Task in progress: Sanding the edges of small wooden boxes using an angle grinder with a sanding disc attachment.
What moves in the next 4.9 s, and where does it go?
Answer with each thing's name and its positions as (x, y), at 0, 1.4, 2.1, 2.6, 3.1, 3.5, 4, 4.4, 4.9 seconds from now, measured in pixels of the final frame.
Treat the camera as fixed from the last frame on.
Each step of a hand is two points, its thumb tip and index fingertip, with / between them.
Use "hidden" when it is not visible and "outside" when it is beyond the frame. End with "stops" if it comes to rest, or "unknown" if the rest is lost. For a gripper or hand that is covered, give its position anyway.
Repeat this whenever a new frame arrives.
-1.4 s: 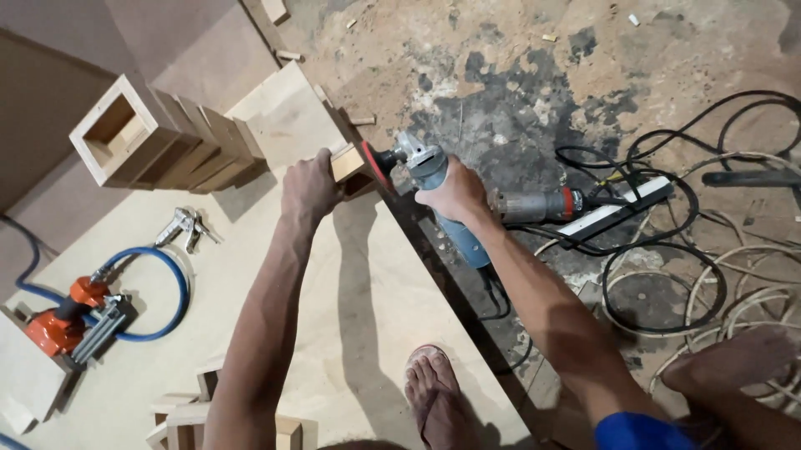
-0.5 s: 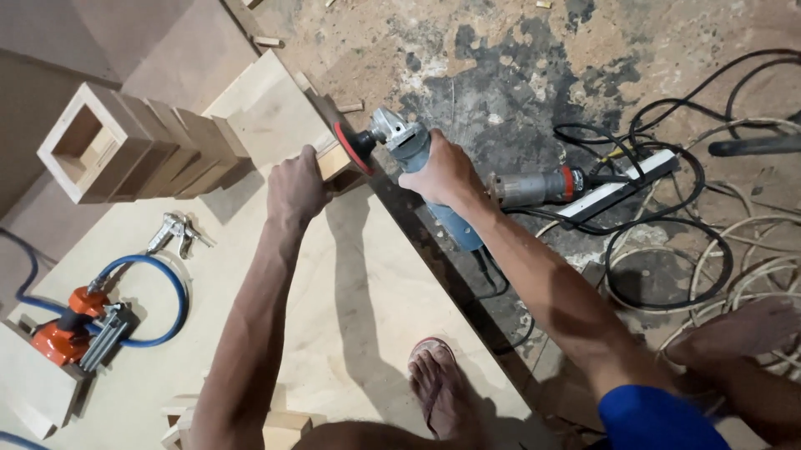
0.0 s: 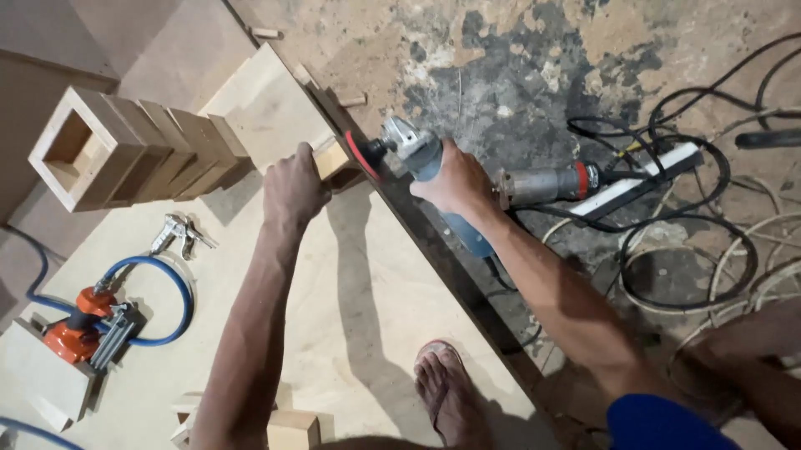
blue angle grinder with red sanding disc: (437, 176) (435, 178) (437, 179) (441, 180) (440, 183) (432, 178) (490, 190) (509, 212) (460, 177)
small wooden box: (332, 164) (334, 166) (333, 167) (333, 166) (333, 165) (332, 165) (329, 168) (332, 188) (352, 168)
left hand: (334, 183)/(308, 167) (325, 190)/(306, 170) (330, 187)/(305, 170) (329, 192)/(305, 172) (330, 190)/(304, 170) (332, 189)/(305, 169) (319, 191)/(299, 169) (333, 211)/(305, 189) (341, 194)/(324, 173)
right hand: (407, 184)/(435, 152) (414, 186)/(437, 158) (413, 186)/(438, 158) (415, 186)/(439, 162) (413, 188)/(439, 163) (405, 182)/(430, 151) (458, 200)/(485, 168) (479, 214)/(506, 188) (430, 182)/(460, 150)

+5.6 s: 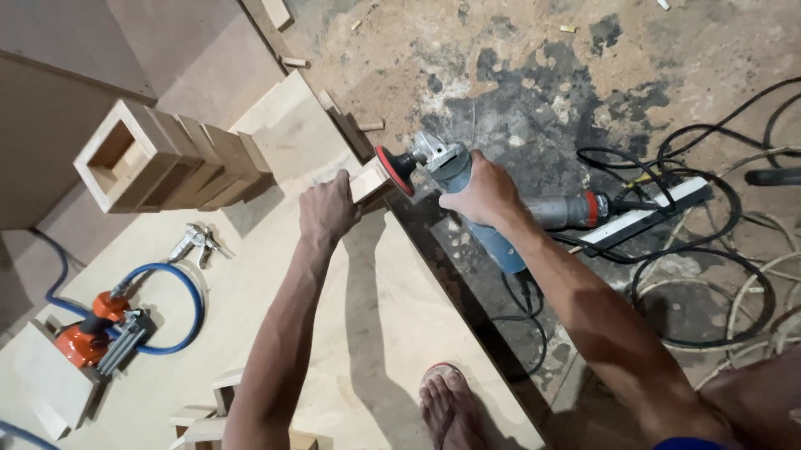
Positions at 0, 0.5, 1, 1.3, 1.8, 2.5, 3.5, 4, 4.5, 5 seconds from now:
blue angle grinder with red sanding disc: (467, 194) (470, 200) (470, 199) (466, 193) (465, 197) (463, 195) (460, 186) (467, 190) (493, 188) (462, 178)
right hand: (439, 200)/(467, 167) (442, 205)/(463, 169) (441, 205)/(463, 169) (436, 204)/(458, 165) (435, 205)/(457, 172) (438, 203)/(459, 172) (435, 193)/(456, 163) (445, 197)/(466, 173) (465, 190)/(489, 166) (433, 184)/(459, 151)

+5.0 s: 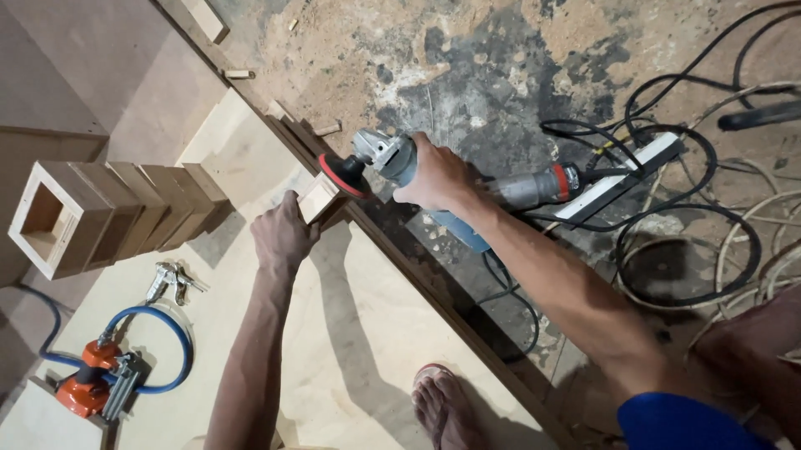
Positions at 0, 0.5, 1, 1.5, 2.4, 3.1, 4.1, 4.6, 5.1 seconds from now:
blue angle grinder with red sanding disc: (418, 179) (436, 190) (424, 184) (428, 190) (507, 230) (492, 263) (439, 203) (410, 204) (413, 201)
small wooden box: (320, 202) (322, 202) (319, 205) (318, 204) (294, 260) (291, 267) (312, 201) stops
left hand: (315, 227)/(293, 211) (314, 227)/(292, 209) (314, 227)/(293, 211) (315, 226)/(289, 213) (303, 266)/(287, 251) (296, 289)/(256, 257) (307, 228)/(287, 203) (307, 230)/(288, 209) (306, 232)/(287, 211)
right hand: (387, 191)/(411, 150) (411, 200)/(431, 158) (396, 192)/(415, 150) (403, 200)/(424, 160) (477, 236)/(498, 203) (456, 264)/(478, 242) (406, 214)/(435, 171) (377, 217)/(406, 173) (383, 212)/(409, 169)

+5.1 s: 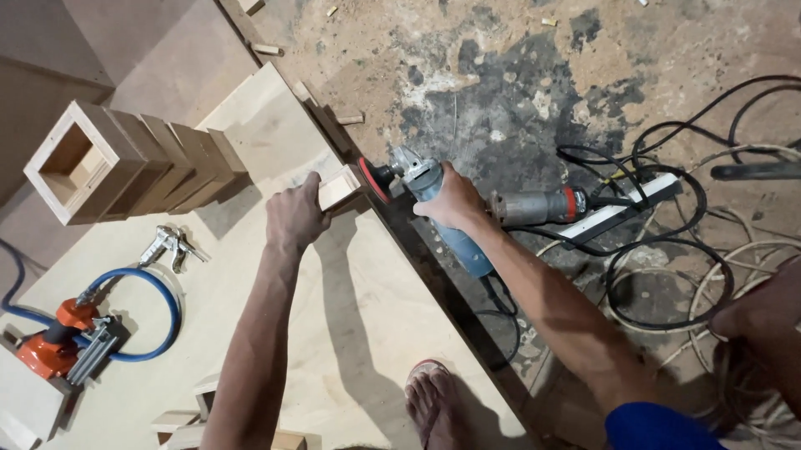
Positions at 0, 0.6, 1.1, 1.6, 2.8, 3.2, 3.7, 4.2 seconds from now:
blue angle grinder with red sanding disc: (439, 201) (445, 206) (441, 206) (440, 201) (502, 229) (466, 210) (439, 204) (435, 205)
right hand: (411, 207)/(438, 170) (420, 214)/(444, 179) (413, 211)/(436, 179) (410, 209)/(437, 171) (468, 236)/(500, 198) (433, 218)/(459, 178) (408, 215)/(436, 167) (403, 220)/(428, 172)

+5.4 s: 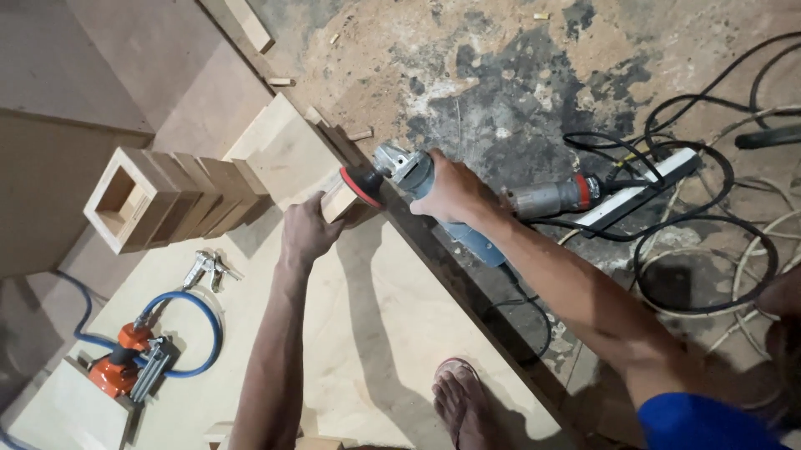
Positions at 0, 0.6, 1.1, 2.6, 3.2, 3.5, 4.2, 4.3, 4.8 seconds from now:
blue angle grinder with red sanding disc: (433, 193) (437, 197) (439, 197) (521, 251) (519, 257) (515, 244) (448, 212) stops
small wooden box: (343, 202) (342, 205) (343, 206) (340, 230) (338, 230) (348, 224) (355, 218) stops
left hand: (345, 218)/(329, 208) (342, 220)/(328, 207) (341, 224)/(326, 211) (345, 257)/(315, 220) (300, 243)/(316, 228) (353, 247)/(322, 207) (345, 241)/(330, 224) stops
right hand: (405, 208)/(428, 161) (409, 208)/(430, 171) (416, 208)/(434, 169) (489, 255)/(515, 218) (485, 263)/(507, 232) (480, 250)/(504, 216) (418, 227)/(442, 178) (415, 228)/(436, 178) (411, 227)/(433, 180)

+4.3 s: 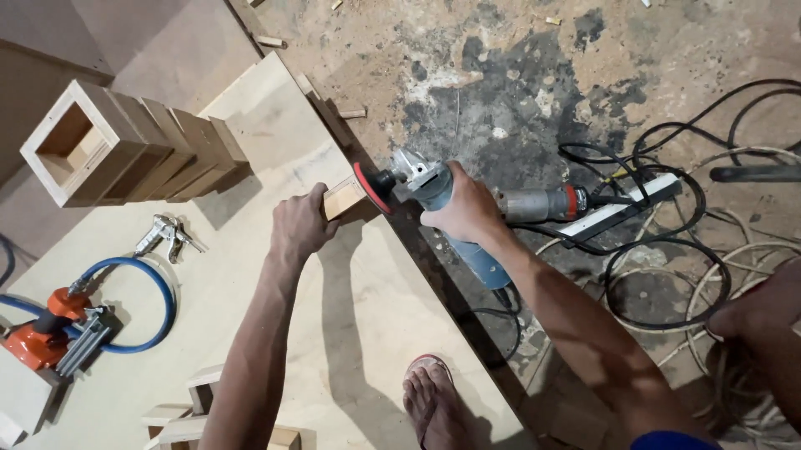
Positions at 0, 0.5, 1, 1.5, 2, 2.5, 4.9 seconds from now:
blue angle grinder with red sanding disc: (447, 206) (445, 206) (441, 202) (452, 213) (527, 260) (531, 269) (548, 296)
small wooden box: (345, 200) (344, 202) (344, 203) (344, 202) (335, 208) (317, 255) hidden
left hand: (332, 223)/(318, 203) (332, 228)/(318, 204) (333, 226)/(318, 204) (333, 225)/(316, 206) (336, 231)/(302, 200) (329, 264)/(310, 233) unknown
right hand: (417, 218)/(443, 169) (413, 217)/(439, 170) (410, 208)/(436, 168) (431, 216)/(453, 189) (495, 256)/(518, 225) (495, 266)/(520, 240) (512, 283)/(528, 262)

